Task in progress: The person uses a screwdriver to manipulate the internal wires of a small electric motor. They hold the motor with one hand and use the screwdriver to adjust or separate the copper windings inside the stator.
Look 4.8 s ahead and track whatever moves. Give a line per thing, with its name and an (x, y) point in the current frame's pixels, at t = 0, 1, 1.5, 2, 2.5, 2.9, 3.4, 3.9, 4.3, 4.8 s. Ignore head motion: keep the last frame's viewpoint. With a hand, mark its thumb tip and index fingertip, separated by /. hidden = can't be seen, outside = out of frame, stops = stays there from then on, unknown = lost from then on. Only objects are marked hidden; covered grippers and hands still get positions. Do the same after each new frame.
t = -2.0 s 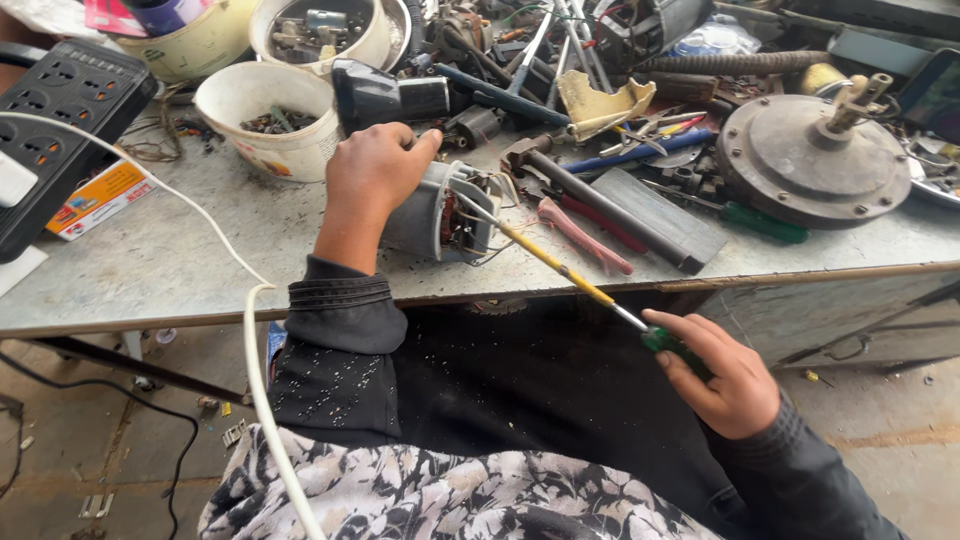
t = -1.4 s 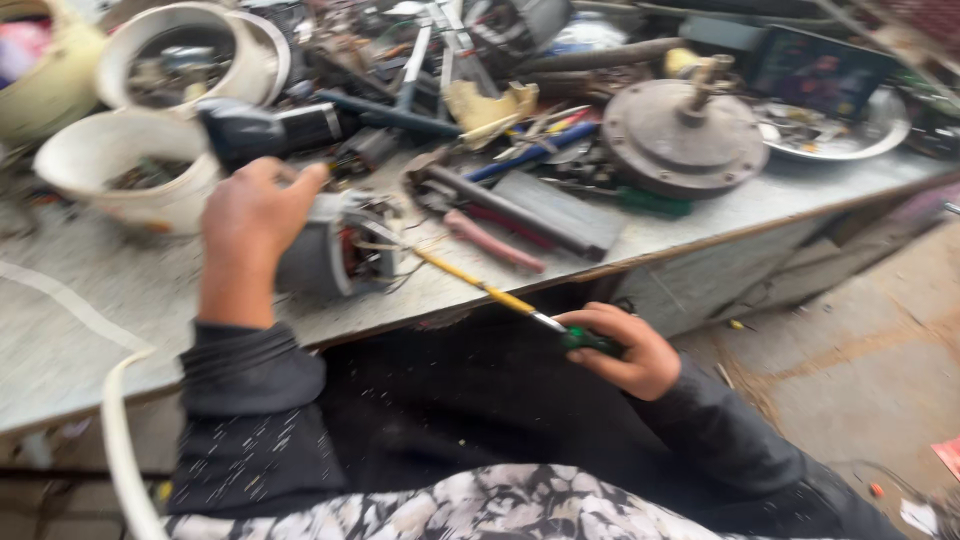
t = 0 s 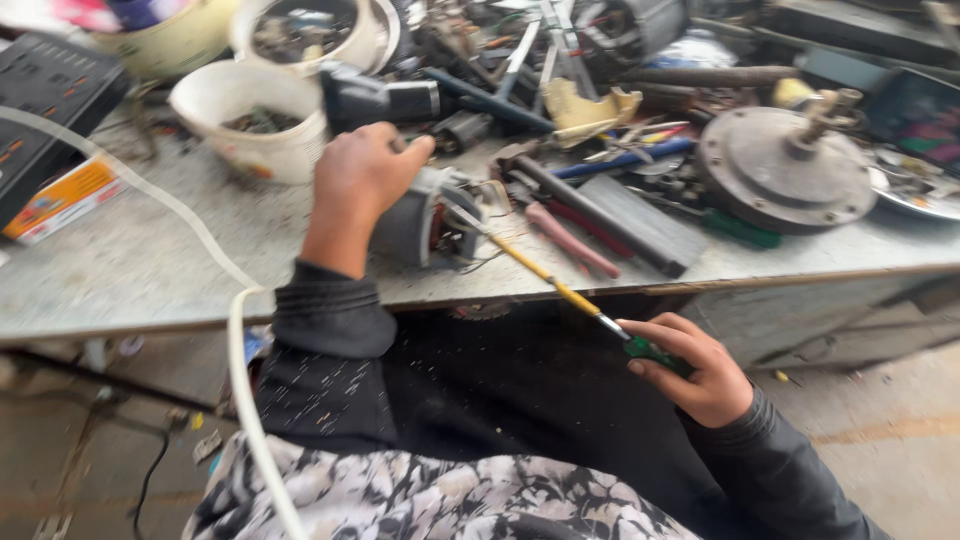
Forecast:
long screwdriver with green handle and yellow sleeve: (573, 299) (615, 295) (620, 298) (620, 284) (634, 267) (631, 294) (611, 295) (613, 295) (609, 301) (608, 301)
left hand: (427, 144)/(397, 154) (405, 156)/(406, 154) (411, 151)/(407, 146) (449, 145)/(451, 132) (458, 216)/(469, 189) (459, 213)/(469, 187) (460, 191)/(462, 178) (458, 181)/(464, 174) (450, 156)/(461, 173) (453, 159)/(461, 174)
right hand: (634, 370)/(620, 322) (698, 359)/(676, 318) (711, 351)/(681, 333) (706, 344)/(669, 311) (725, 320)/(733, 281) (732, 374)/(711, 319) (688, 372)/(684, 313) (700, 365)/(676, 325) (704, 356)/(667, 334) (702, 357)/(666, 335)

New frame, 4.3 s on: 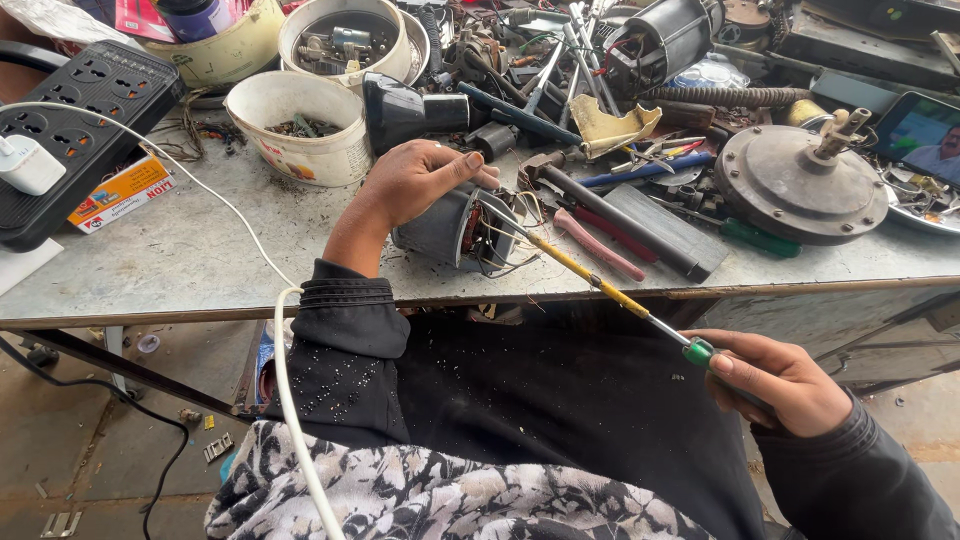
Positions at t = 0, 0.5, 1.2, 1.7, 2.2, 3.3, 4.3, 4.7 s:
long screwdriver with green handle and yellow sleeve: (629, 305) (627, 305) (651, 269) (658, 251) (640, 285) (641, 294) (643, 287) (629, 298)
left hand: (483, 160)/(490, 178) (485, 163)/(490, 178) (484, 179)/(489, 175) (485, 190)/(489, 179) (487, 190)/(491, 178) (507, 243)/(511, 203) (500, 226)/(504, 210) (499, 227)/(502, 210)
right hand: (722, 359)/(685, 339) (720, 360)/(685, 340) (768, 307)/(740, 301) (765, 269)/(734, 259) (750, 328)/(721, 313) (722, 351)/(734, 305) (765, 379)/(764, 340) (753, 370)/(734, 338)

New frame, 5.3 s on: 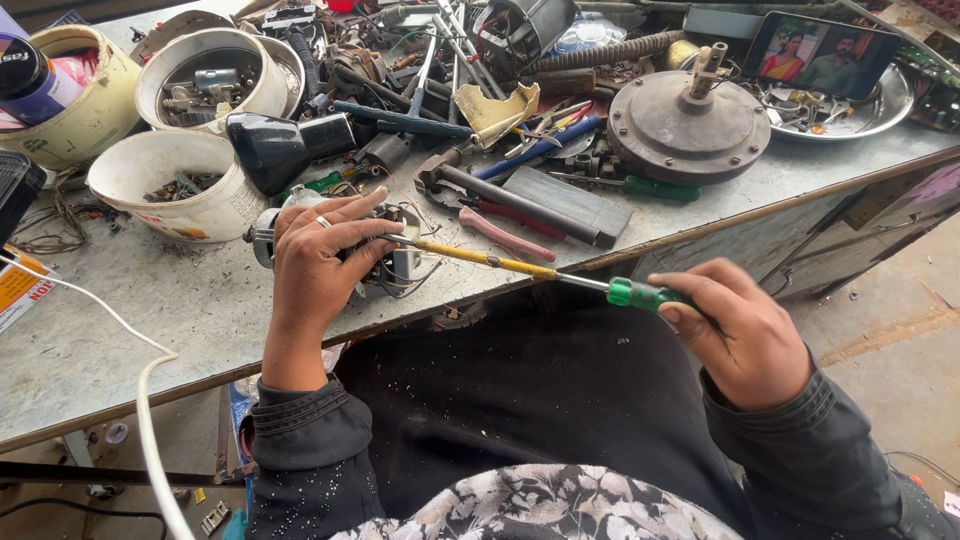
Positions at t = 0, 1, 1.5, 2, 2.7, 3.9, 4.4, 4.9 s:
left hand: (396, 244)/(396, 228) (398, 252)/(383, 210) (390, 249)/(382, 213) (392, 239)/(386, 228) (391, 240)/(388, 225) (396, 243)/(381, 211) (393, 242)/(388, 231) (395, 247)/(384, 225)
right hand: (660, 313)/(653, 273) (637, 324)/(624, 281) (634, 317)/(627, 266) (651, 295)/(659, 243) (661, 288)/(676, 250) (624, 311)/(622, 260) (631, 320)/(632, 273) (637, 320)/(640, 279)

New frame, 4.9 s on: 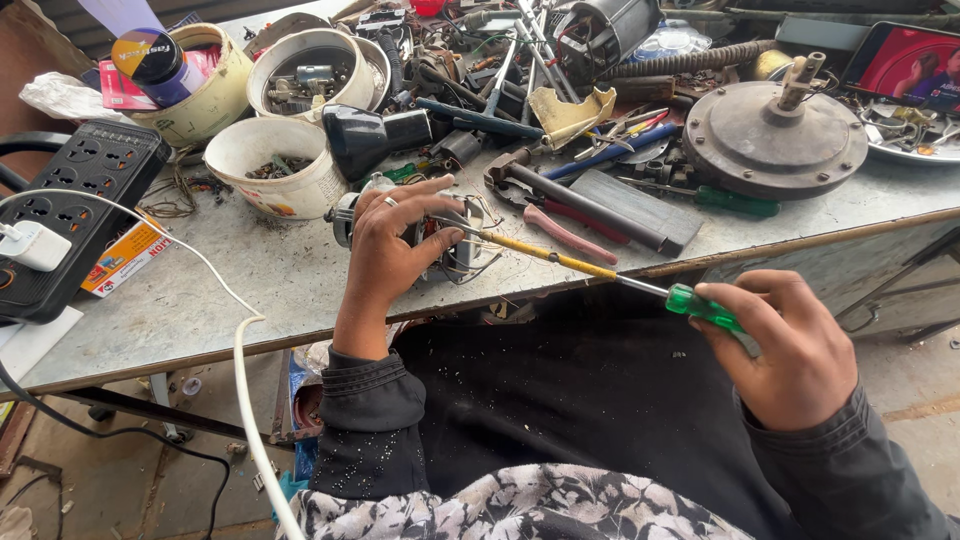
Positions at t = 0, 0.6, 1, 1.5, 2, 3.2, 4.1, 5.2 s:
long screwdriver with green handle and yellow sleeve: (603, 273) (595, 285) (601, 283) (594, 290) (593, 295) (794, 171) (826, 159) (821, 158)
left hand: (464, 234)/(457, 213) (461, 233)/(456, 222) (462, 231)/(459, 223) (463, 237)/(455, 208) (436, 225)/(449, 194) (430, 215)/(422, 204) (426, 217)/(416, 191) (422, 215)/(419, 202)
right hand: (700, 326)/(707, 284) (683, 338)/(680, 293) (683, 334)/(689, 301) (677, 340)/(680, 318) (674, 348)/(676, 319) (866, 288)/(883, 285) (864, 238)/(867, 248) (883, 246)/(885, 242)

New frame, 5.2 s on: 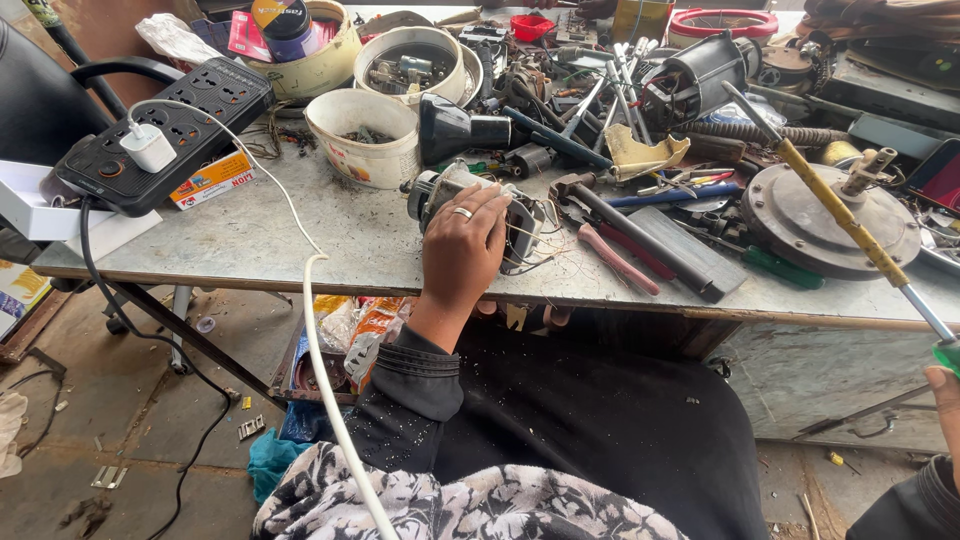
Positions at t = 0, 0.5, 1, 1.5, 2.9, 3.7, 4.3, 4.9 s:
long screwdriver with green handle and yellow sleeve: (878, 258) (874, 257) (874, 260) (872, 259) (869, 259) (867, 268) (648, 349) (615, 355)
left hand: (504, 208)/(505, 196) (506, 209)/(507, 194) (508, 207)/(509, 194) (506, 207)/(508, 197) (514, 199)/(515, 186) (466, 139)/(462, 134) (526, 151)/(486, 164) (508, 167)/(486, 180)
right hand: (922, 355)/(926, 352) (919, 354)/(923, 351) (915, 354)/(923, 353) (919, 364)/(925, 363) (922, 370)/(925, 371) (909, 360)/(922, 364) (720, 433)/(705, 388) (686, 408)/(655, 393)

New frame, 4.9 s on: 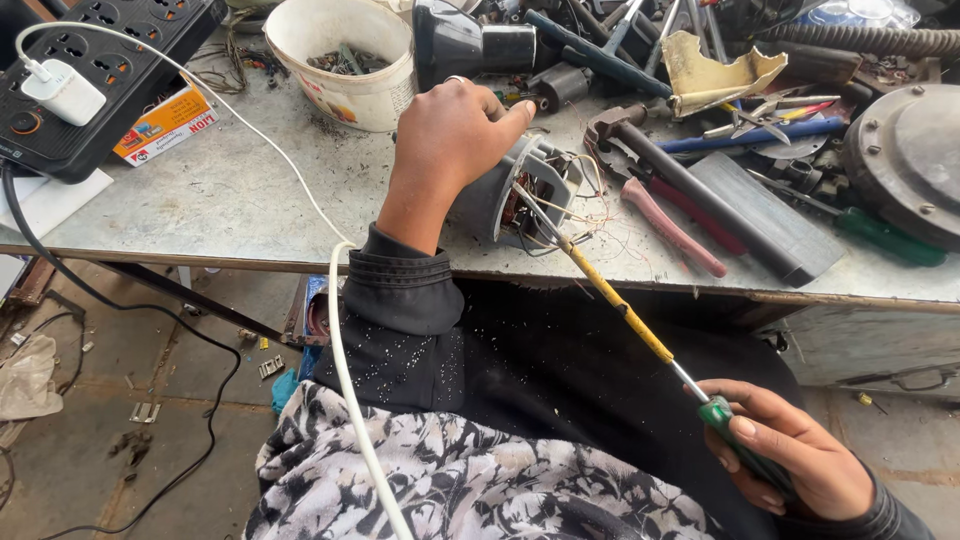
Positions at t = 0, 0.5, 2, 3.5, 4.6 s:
long screwdriver with green handle and yellow sleeve: (653, 343) (653, 338) (704, 331) (673, 326) (727, 156)
left hand: (529, 110)/(499, 126) (522, 112)/(500, 108) (481, 114)/(482, 111) (480, 99)/(474, 104) (474, 119)/(477, 90)
right hand: (740, 416)/(699, 389) (748, 412)/(700, 386) (793, 440)/(764, 354) (737, 433)/(717, 336) (696, 209)/(709, 165)

